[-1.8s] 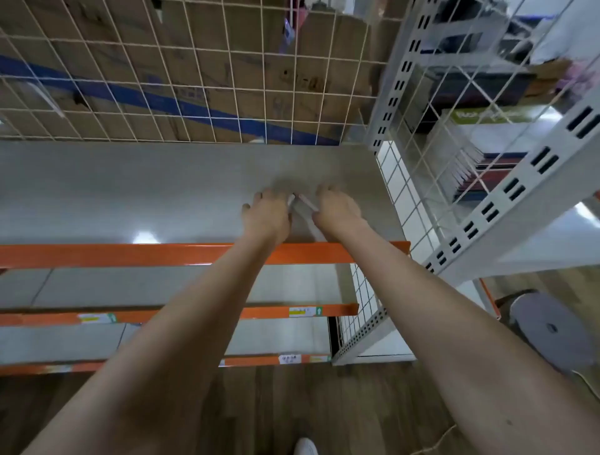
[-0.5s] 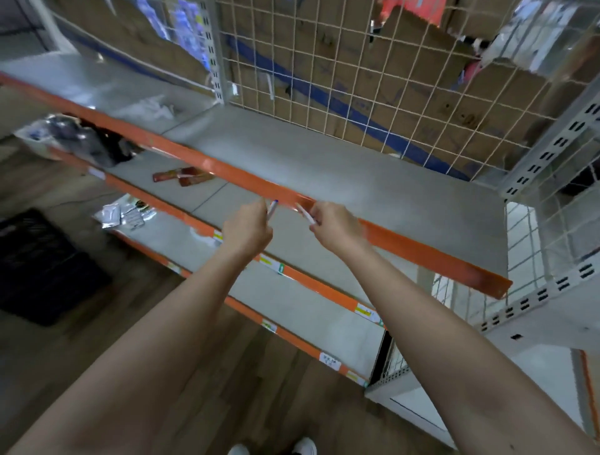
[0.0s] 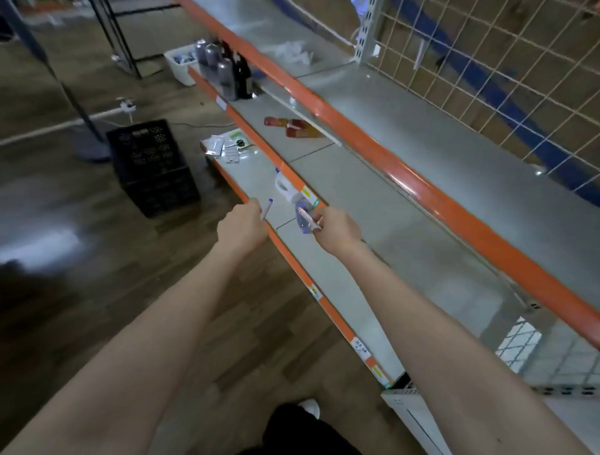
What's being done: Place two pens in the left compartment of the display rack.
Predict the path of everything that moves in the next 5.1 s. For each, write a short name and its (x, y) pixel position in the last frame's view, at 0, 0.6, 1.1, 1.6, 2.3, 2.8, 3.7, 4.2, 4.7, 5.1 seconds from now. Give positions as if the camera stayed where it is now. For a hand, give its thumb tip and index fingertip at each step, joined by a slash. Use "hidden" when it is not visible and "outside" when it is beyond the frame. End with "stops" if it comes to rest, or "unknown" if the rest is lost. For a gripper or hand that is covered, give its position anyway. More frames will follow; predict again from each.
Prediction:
white pen with violet cap: (264, 214) (126, 354) outside outside outside outside outside outside hidden hidden
white pen with orange cap: (309, 220) (194, 316) (81, 379) outside outside outside outside outside hidden hidden
left hand: (258, 220)/(254, 215) (119, 361)/(118, 352) outside outside outside outside outside outside unknown
right hand: (317, 229)/(314, 223) (205, 325)/(200, 316) (102, 376)/(92, 374) outside outside outside outside outside unknown

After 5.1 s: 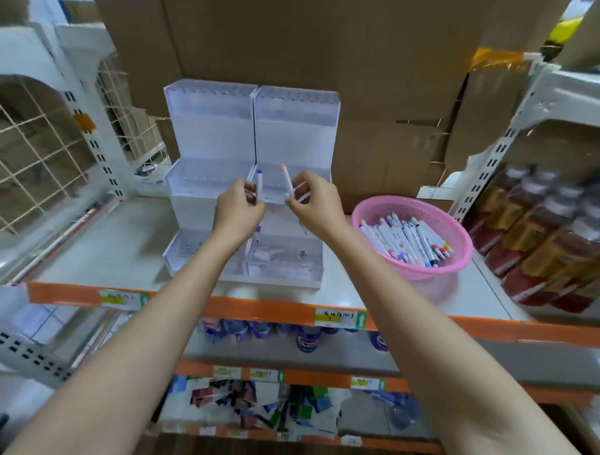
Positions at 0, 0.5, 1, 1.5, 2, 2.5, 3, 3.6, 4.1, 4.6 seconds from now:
white pen with violet cap: (259, 197) (226, 200) (179, 194) (166, 193) (164, 197) (170, 206) (171, 208) (171, 212) (175, 219) (175, 223)
white pen with orange cap: (291, 190) (264, 193) (218, 187) (203, 194) (197, 200) (193, 203) (193, 207) (194, 211) stops
left hand: (259, 199)/(255, 192) (226, 199)/(221, 191) (180, 193)/(176, 179) (169, 197)/(167, 164) (168, 194)/(163, 171) (173, 205)/(170, 184) (172, 198)/(172, 185) (171, 200)/(172, 192) (174, 213)/(175, 207) (172, 209)/(175, 206)
right hand: (290, 197)/(292, 190) (263, 204)/(266, 196) (209, 199)/(210, 189) (192, 199)/(190, 177) (182, 196)/(183, 171) (181, 198)/(180, 183) (177, 192)/(185, 182) (179, 197)/(183, 190) stops

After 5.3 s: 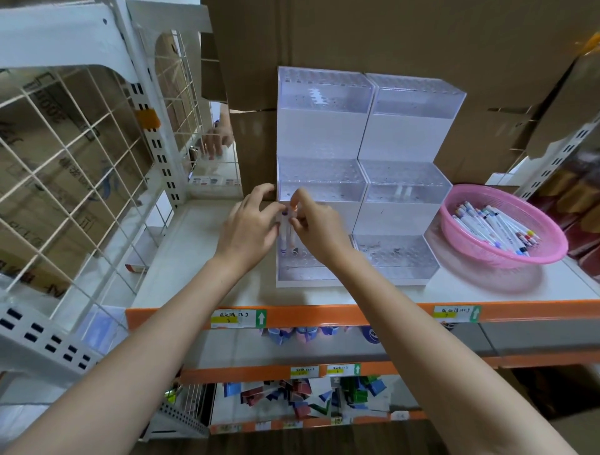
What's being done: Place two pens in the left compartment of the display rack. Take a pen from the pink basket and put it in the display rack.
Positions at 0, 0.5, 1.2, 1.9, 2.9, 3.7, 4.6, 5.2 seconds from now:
white pen with dark purple cap: hidden hidden hidden hidden hidden (461, 229) (484, 206) (464, 205)
white pen with light purple cap: hidden hidden hidden hidden hidden (465, 227) (495, 215) (476, 199)
left hand: (273, 226)/(279, 210) (274, 231)/(280, 213) (270, 232)/(282, 215) (376, 256)/(377, 229) (464, 223)/(459, 220) (460, 220)/(452, 206) (486, 203)/(488, 175) (468, 197)/(473, 173)
right hand: (295, 215)/(296, 205) (294, 217)/(297, 209) (296, 213)/(297, 211) (383, 246)/(391, 224) (499, 228)/(493, 227) (472, 224)/(468, 214) (493, 209)/(486, 185) (468, 203)/(478, 170)

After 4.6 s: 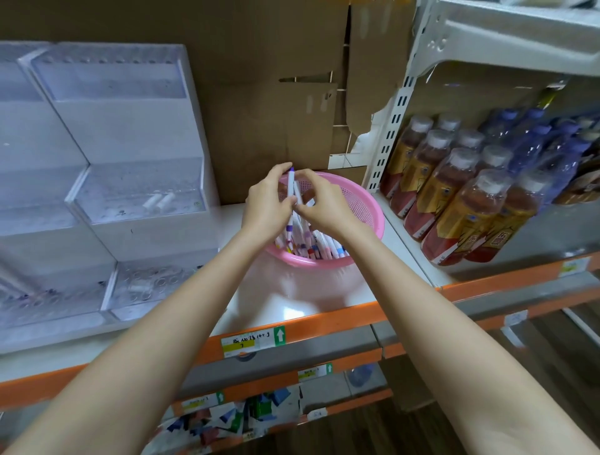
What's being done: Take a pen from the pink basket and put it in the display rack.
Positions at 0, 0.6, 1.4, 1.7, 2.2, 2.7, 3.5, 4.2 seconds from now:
white pen with dark purple cap: (291, 202) (209, 212) outside outside (8, 254) (24, 272) (17, 274) (19, 275)
white pen with light purple cap: (302, 211) (233, 202) (17, 238) (1, 238) (17, 247) (21, 251) (25, 267) (34, 272)
left hand: (290, 197)/(289, 163) (206, 204)/(200, 172) outside outside outside outside outside outside
right hand: (297, 204)/(288, 176) (223, 208)/(221, 165) (3, 239)/outside outside outside (6, 238)/(2, 228) (2, 244)/(12, 240) (22, 257)/(24, 253)

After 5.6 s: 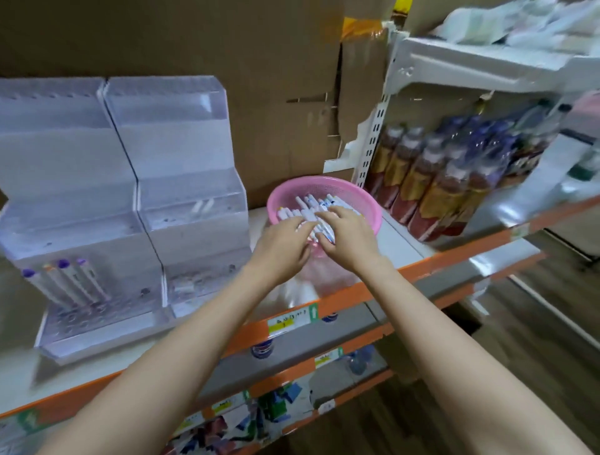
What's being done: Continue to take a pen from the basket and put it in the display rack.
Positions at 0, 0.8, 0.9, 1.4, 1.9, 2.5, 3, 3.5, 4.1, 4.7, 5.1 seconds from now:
white pen with blue cap: hidden (312, 208) (312, 208) (315, 211) (311, 209) (298, 188) (190, 217) (83, 245) (85, 260) (91, 266) (87, 268)
white pen with light blue cap: hidden hidden hidden (334, 225) (336, 215) (317, 193) (226, 212) (119, 240) (103, 252) (109, 256) (110, 258)
left hand: (308, 244)/(310, 227) (320, 213)/(309, 212) (320, 215)/(307, 206) (318, 225)/(311, 219) (310, 210)/(308, 190) (298, 189)/(294, 158) (193, 211)/(182, 180) (90, 240)/(73, 210) (88, 253)/(76, 238) (88, 251)/(81, 240) (83, 254)/(75, 243)
right hand: (320, 234)/(318, 214) (329, 209)/(343, 212) (328, 210)/(340, 214) (325, 210)/(339, 214) (346, 221)/(341, 217) (321, 199)/(314, 166) (227, 213)/(218, 180) (118, 240)/(106, 206) (107, 248)/(97, 226) (110, 251)/(104, 230) (112, 252)/(101, 232)

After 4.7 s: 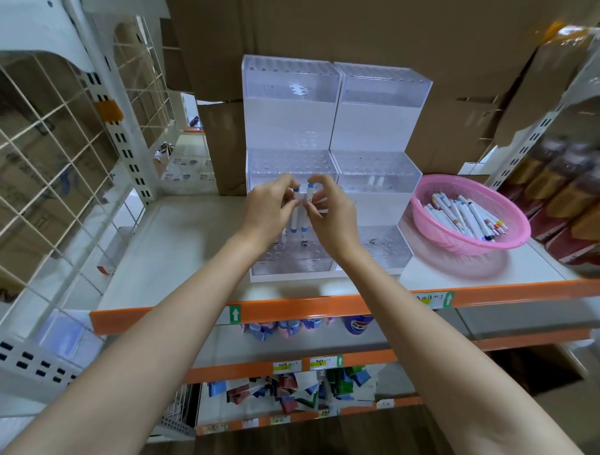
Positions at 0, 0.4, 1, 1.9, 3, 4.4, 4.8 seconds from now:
white pen with blue cap: (295, 210) (295, 211) (297, 210) (297, 211) (295, 220) (293, 225) (294, 226)
left hand: (296, 198)/(294, 188) (294, 200)/(293, 190) (296, 195)/(295, 185) (294, 199)/(292, 190) (298, 205)/(293, 201) (275, 225)/(289, 206) (278, 224)/(291, 206)

